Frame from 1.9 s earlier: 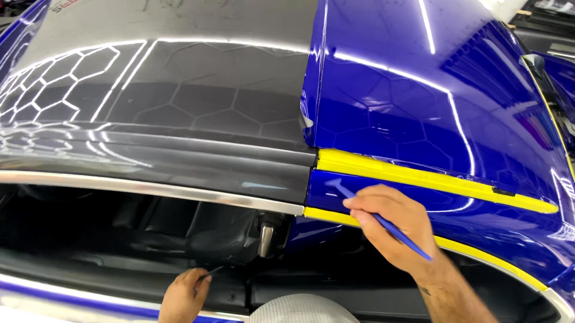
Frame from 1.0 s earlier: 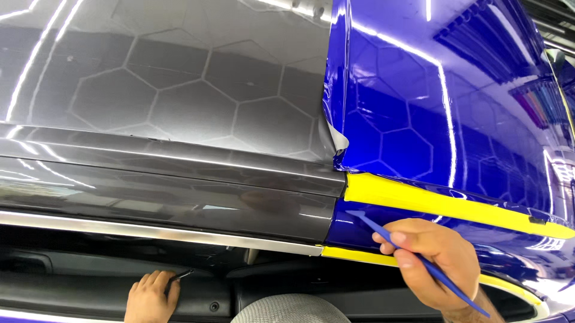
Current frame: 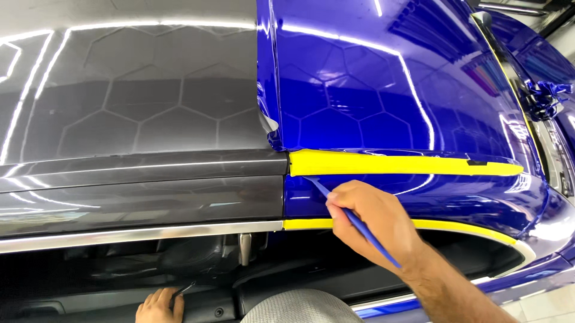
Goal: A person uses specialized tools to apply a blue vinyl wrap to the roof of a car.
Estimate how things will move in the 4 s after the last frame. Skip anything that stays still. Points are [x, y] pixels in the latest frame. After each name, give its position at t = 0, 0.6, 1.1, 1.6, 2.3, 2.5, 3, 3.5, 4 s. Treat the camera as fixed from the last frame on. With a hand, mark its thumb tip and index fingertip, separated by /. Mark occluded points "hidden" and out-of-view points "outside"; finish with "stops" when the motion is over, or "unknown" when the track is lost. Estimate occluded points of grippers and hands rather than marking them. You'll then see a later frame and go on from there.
blue plastic tucking tool: [356, 222] [365, 225] [363, 223] [475, 277] [358, 227] [357, 224] [343, 221] [317, 221] [309, 230]
black utility knife: [179, 293] [178, 292] [185, 290] [305, 169] [302, 188] [303, 189] [305, 189] [267, 168] [263, 162]
left hand: [181, 297]/[177, 293] [181, 297]/[177, 289] [188, 292]/[185, 289] [307, 176]/[302, 153] [301, 176]/[293, 171] [302, 175]/[290, 174] [304, 172]/[295, 176] [265, 142]/[273, 147] [264, 140]/[272, 147]
right hand: [332, 209]/[331, 204] [345, 211]/[344, 206] [343, 208]/[344, 200] [467, 254]/[442, 265] [338, 216]/[336, 177] [328, 216]/[335, 173] [317, 216]/[324, 170] [302, 217]/[301, 173] [292, 224]/[281, 188]

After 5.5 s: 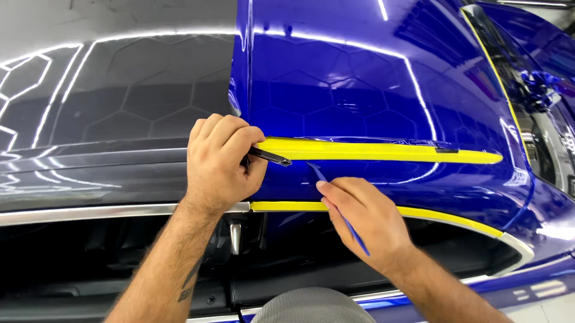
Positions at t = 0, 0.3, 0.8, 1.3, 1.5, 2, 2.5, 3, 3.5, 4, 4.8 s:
blue plastic tucking tool: [341, 211] [353, 204] [353, 204] [409, 213] [405, 205] [357, 207] [415, 209] [443, 213] [441, 199] [445, 192] [424, 170]
black utility knife: [264, 154] [267, 154] [266, 156] [281, 161] [284, 157] [310, 192] [298, 188] [296, 189] [343, 179] [350, 185] [343, 188]
left hand: [247, 148]/[260, 142] [250, 145]/[263, 140] [251, 148]/[263, 145] [280, 163]/[280, 147] [285, 160]/[288, 142] [304, 158]/[300, 172] [303, 156]/[290, 171] [295, 155]/[291, 167] [353, 157]/[340, 155] [358, 155]/[344, 158] [338, 162]/[338, 163]
right hand: [328, 200]/[320, 185] [336, 196]/[329, 182] [339, 199]/[331, 186] [390, 208]/[383, 194] [392, 203]/[380, 188] [347, 201]/[337, 182] [401, 198]/[395, 181] [429, 203]/[420, 190] [424, 192]/[413, 181] [431, 184]/[420, 175] [399, 166]/[399, 148]

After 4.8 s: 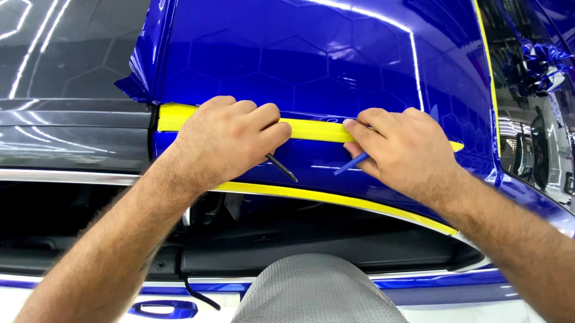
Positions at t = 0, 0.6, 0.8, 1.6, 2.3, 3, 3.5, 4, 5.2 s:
blue plastic tucking tool: [373, 151] [372, 150] [377, 182] [304, 195] [284, 192] [217, 254] [491, 256] [431, 196] [417, 193]
black utility knife: [276, 163] [270, 159] [270, 156] [264, 157] [183, 143] [166, 143] [239, 151] [347, 160] [341, 177]
left hand: [275, 133]/[271, 134] [284, 126]/[257, 136] [284, 117]/[254, 132] [278, 130]/[255, 128] [210, 121]/[177, 116] [195, 129]/[161, 116] [257, 140]/[243, 128] [355, 141]/[335, 138] [357, 156]/[348, 145]
right hand: [347, 144]/[349, 123] [345, 139]/[349, 120] [341, 166]/[341, 147] [264, 197]/[295, 134] [244, 201]/[288, 131] [199, 231]/[211, 213] [467, 244]/[429, 223] [413, 193]/[409, 175] [394, 184]/[393, 172]

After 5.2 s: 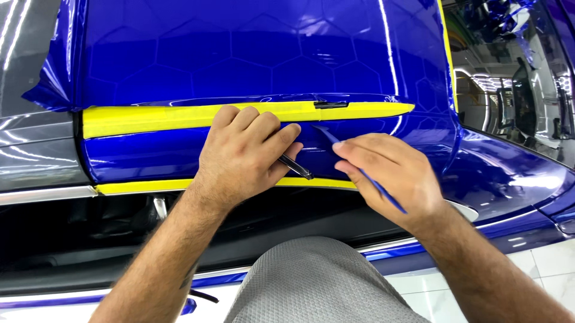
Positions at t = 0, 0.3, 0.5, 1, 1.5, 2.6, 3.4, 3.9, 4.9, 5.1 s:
blue plastic tucking tool: [362, 170] [357, 169] [356, 170] [352, 183] [349, 177] [380, 166] [382, 170] [373, 161] [374, 149] [375, 157]
black utility knife: [289, 164] [313, 169] [314, 169] [309, 168] [307, 165] [305, 167] [305, 163] [309, 161] stops
left hand: [302, 140]/[292, 131] [315, 141]/[310, 135] [317, 141]/[312, 134] [312, 146]/[307, 139] [307, 147]/[304, 139] [313, 147]/[304, 140] [315, 146]/[302, 137] [316, 151]/[302, 139] [317, 145]/[298, 132] [322, 139]/[299, 135]
right hand: [339, 165]/[335, 152] [334, 158]/[332, 150] [335, 154]/[331, 150] [329, 168]/[326, 160] [325, 160]/[323, 153] [350, 154]/[352, 150] [354, 162]/[356, 160] [347, 153]/[348, 151] [342, 143]/[350, 140] [342, 146]/[349, 140]

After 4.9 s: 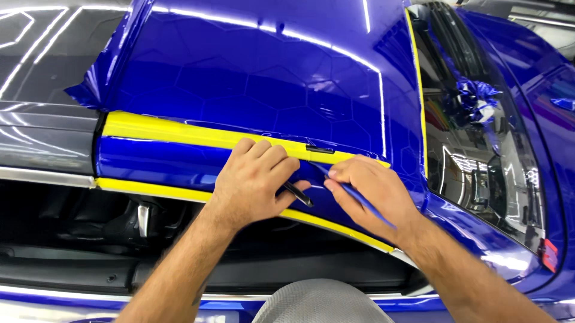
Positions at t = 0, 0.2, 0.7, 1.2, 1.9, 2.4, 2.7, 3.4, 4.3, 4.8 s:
blue plastic tucking tool: [354, 194] [354, 201] [354, 191] [362, 194] [352, 201] [333, 209] [350, 201] [341, 206] [319, 210] [317, 212]
black utility knife: [295, 192] [298, 191] [299, 185] [300, 187] [300, 189] [290, 181] [287, 160] [289, 174] [283, 174] [275, 170]
left hand: [307, 182]/[293, 168] [312, 177]/[294, 170] [311, 169]/[293, 168] [314, 170]/[297, 166] [315, 174]/[296, 167] [291, 162]/[286, 160] [283, 161]/[288, 144] [298, 153]/[290, 146] [284, 151]/[280, 151] [259, 154]/[269, 146]
right hand: [328, 184]/[335, 182] [328, 187]/[334, 183] [333, 181]/[342, 180] [333, 182]/[344, 179] [326, 182]/[338, 182] [313, 179]/[323, 187] [324, 185]/[330, 186] [315, 182]/[319, 185] [306, 179]/[313, 183] [307, 179]/[310, 184]

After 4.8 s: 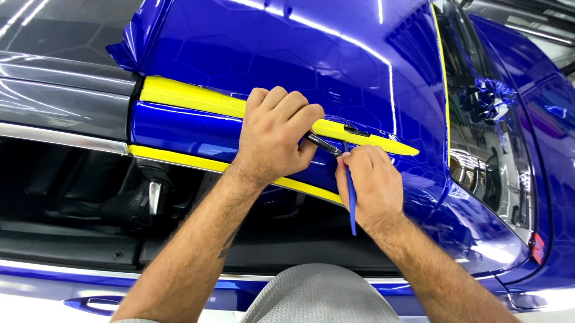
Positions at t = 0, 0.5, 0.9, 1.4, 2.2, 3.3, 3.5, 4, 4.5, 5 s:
blue plastic tucking tool: [350, 190] [361, 191] [376, 199] [387, 188] [445, 231] [454, 224] [454, 197] [416, 151] [411, 160] [409, 165]
black utility knife: [321, 143] [319, 140] [318, 141] [320, 141] [335, 166] [362, 196] [370, 229] [270, 242] [251, 237] [249, 241]
left hand: [304, 126]/[319, 117] [302, 125]/[315, 118] [310, 125]/[314, 124] [321, 128]/[320, 125] [335, 131]/[331, 143] [350, 170]/[348, 145] [370, 201]/[360, 180] [277, 238]/[265, 230] [257, 235]/[247, 233] [253, 243]/[244, 233]
right hand: [342, 158]/[345, 162] [343, 157]/[351, 162] [350, 178]/[357, 178] [360, 167]/[364, 164] [408, 225]/[413, 217] [447, 233]/[454, 217] [436, 199]/[427, 182] [392, 149]/[387, 147] [380, 155]/[377, 148] [375, 155]/[374, 151]

